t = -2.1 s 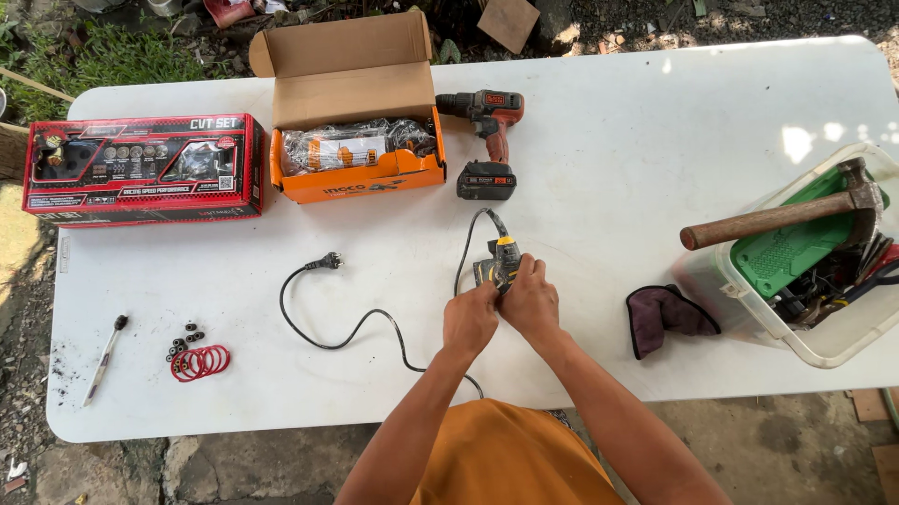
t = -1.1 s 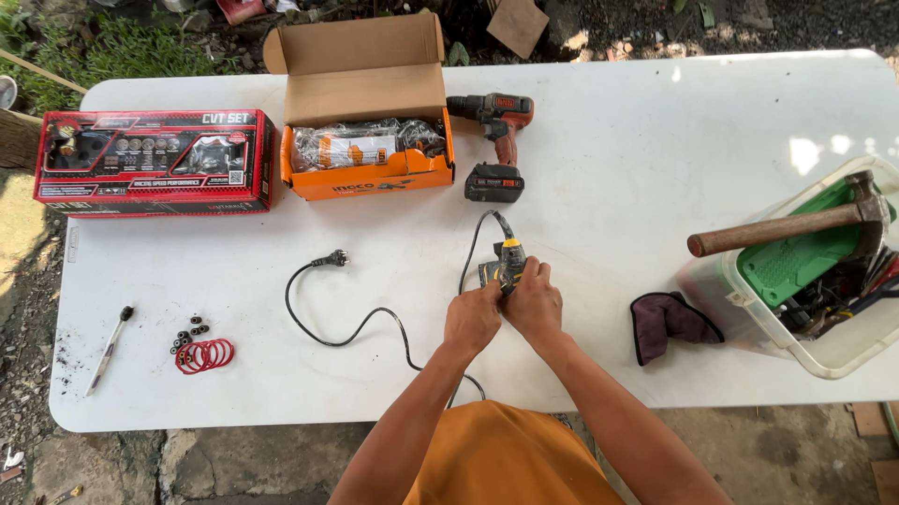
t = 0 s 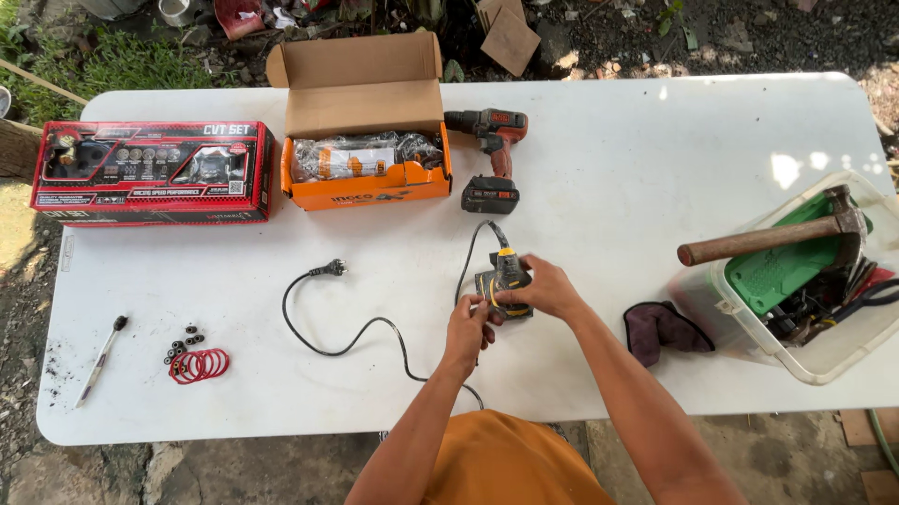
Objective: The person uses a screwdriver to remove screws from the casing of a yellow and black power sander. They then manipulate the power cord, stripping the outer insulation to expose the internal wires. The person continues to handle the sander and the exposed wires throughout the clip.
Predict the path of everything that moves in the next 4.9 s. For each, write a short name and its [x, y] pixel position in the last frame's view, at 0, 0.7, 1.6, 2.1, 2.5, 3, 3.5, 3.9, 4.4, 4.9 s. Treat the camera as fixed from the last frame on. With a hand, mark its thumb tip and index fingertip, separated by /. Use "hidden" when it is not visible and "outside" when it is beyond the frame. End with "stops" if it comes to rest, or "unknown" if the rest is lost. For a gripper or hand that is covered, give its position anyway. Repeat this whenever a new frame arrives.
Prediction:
yellow and black power sander: [507, 283] [494, 293] [501, 307] [494, 309] [494, 312] [505, 303] [512, 299] [508, 297] [507, 298] [508, 308]
black power cord with plug: [379, 318] [379, 318] [379, 318] [379, 327] [343, 267] [364, 220] stops
left hand: [483, 303]/[490, 306] [476, 302]/[484, 287] [489, 296]/[496, 278] [445, 379]/[441, 372] [373, 272]/[364, 264] [488, 304]/[491, 289] [513, 306]/[502, 302] [501, 312]/[498, 308] [500, 308]/[505, 301] [497, 307]/[505, 301]
right hand: [497, 298]/[515, 264] [487, 277]/[502, 275] [533, 301]/[523, 308] [496, 310]/[504, 286] [514, 294]/[508, 294] [503, 326]/[515, 293] [523, 291]/[509, 300] [527, 296]/[513, 278] [518, 298]/[509, 283] [515, 298]/[504, 301]

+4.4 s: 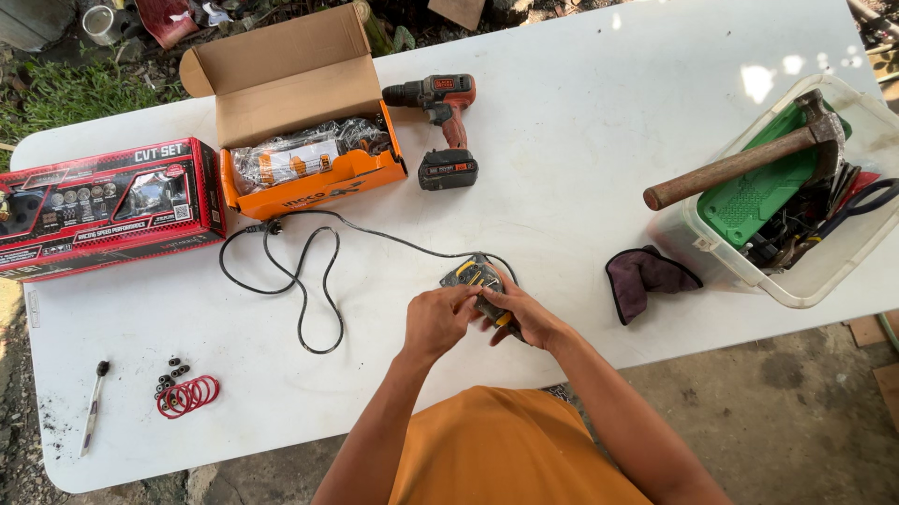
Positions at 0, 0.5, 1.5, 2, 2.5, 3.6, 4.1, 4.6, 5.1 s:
right hand: [489, 287]/[483, 271] [487, 286]/[480, 289] [487, 284]/[478, 289] [485, 286]/[476, 283] [483, 277]/[478, 277] [481, 278]/[476, 278] [482, 283]/[479, 276] [489, 276]/[479, 275] [486, 285]/[482, 268]

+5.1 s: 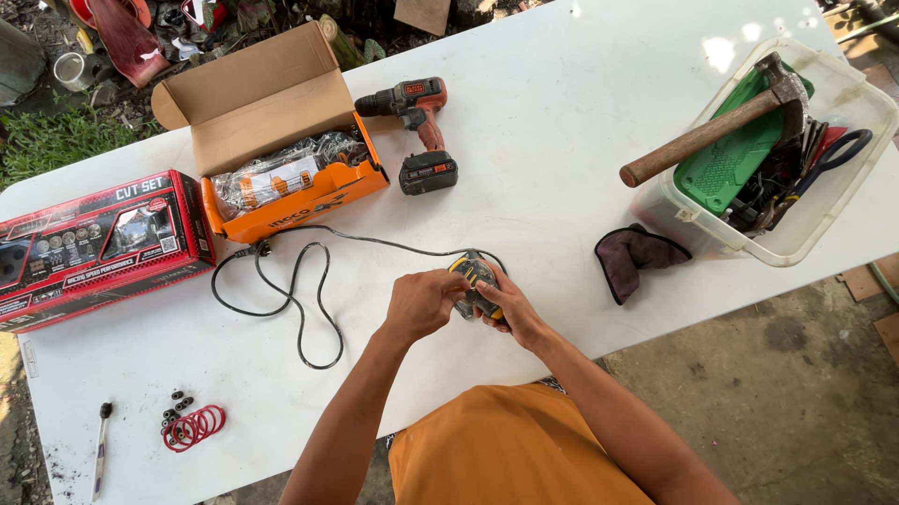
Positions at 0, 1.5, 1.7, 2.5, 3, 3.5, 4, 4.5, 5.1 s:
small orange-handled screwdriver: hidden hidden hidden hidden [465, 291] [460, 291] [462, 291] [465, 292] [442, 317]
left hand: [458, 292]/[465, 287] [464, 292]/[470, 289] [460, 298]/[467, 295] [464, 299]/[465, 293] [468, 298]/[470, 289] [466, 295]/[466, 286] [467, 295]/[468, 288] [472, 299]/[472, 290] [458, 311]/[458, 302]
right hand: [479, 278]/[473, 263] [484, 273]/[476, 266] [478, 280]/[474, 265] [490, 271]/[474, 267] [477, 273]/[473, 275] [475, 273]/[474, 270] [476, 270]/[472, 274] [480, 272]/[473, 273] [504, 268]/[484, 260]

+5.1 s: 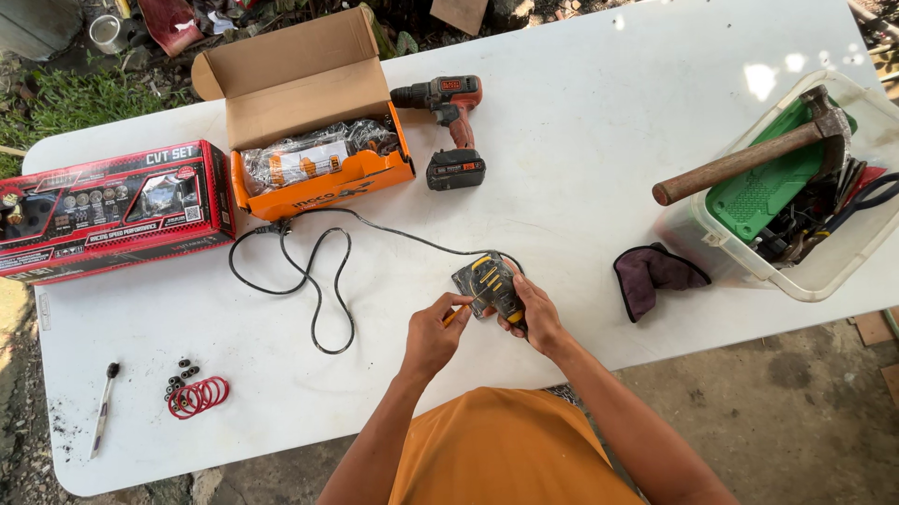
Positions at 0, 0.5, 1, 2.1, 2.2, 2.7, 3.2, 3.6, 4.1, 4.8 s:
yellow and black power sander: [493, 286] [490, 289] [492, 287] [496, 286] [492, 286] [496, 297] [477, 299] [471, 305] [457, 284] [459, 280]
small orange-handled screwdriver: [454, 316] [468, 306] hidden hidden hidden hidden [392, 348] [387, 375] [434, 306] [445, 299]
left hand: [470, 311]/[471, 303] [479, 302]/[480, 290] [487, 309]/[492, 289] [486, 301]/[492, 282] [488, 305]/[496, 287] [486, 330]/[493, 315] [396, 358]/[393, 355] [392, 381]/[388, 372] [426, 313]/[437, 297] [435, 304]/[446, 291]
right hand: [520, 273]/[500, 263] [512, 277]/[500, 261] [514, 280]/[500, 263] [517, 286]/[500, 267] [516, 286]/[502, 268] [517, 274]/[497, 292] [495, 284]/[502, 258] [464, 308]/[479, 263] [460, 253]/[489, 260] [460, 254]/[487, 264]

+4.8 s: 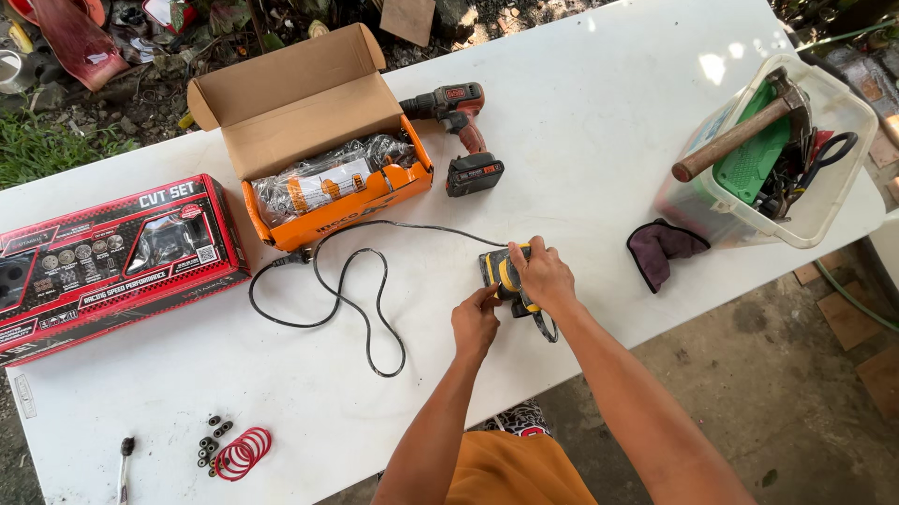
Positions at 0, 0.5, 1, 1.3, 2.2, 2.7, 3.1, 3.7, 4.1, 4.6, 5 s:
small orange-handled screwdriver: [497, 295] [494, 303] [499, 304] [501, 301] [504, 293] [509, 299] [513, 305] [512, 299] [499, 312] [505, 286] [502, 278]
left hand: [489, 301]/[496, 286] [491, 307]/[498, 290] [497, 311]/[501, 303] [505, 299]/[512, 286] [508, 293]/[510, 292] [513, 299]/[517, 299] [517, 306]/[516, 308] [518, 300]/[524, 307] [500, 314]/[504, 325] [503, 289]/[503, 287] [502, 281]/[505, 284]
right hand: [512, 247]/[531, 254] [514, 249]/[534, 255] [516, 242]/[520, 251] [513, 240]/[518, 252] [518, 270]/[521, 234] [523, 291]/[519, 242] [531, 302]/[519, 247] [524, 290]/[520, 247] [532, 306]/[525, 252] [521, 294]/[532, 241] [515, 275]/[513, 254]

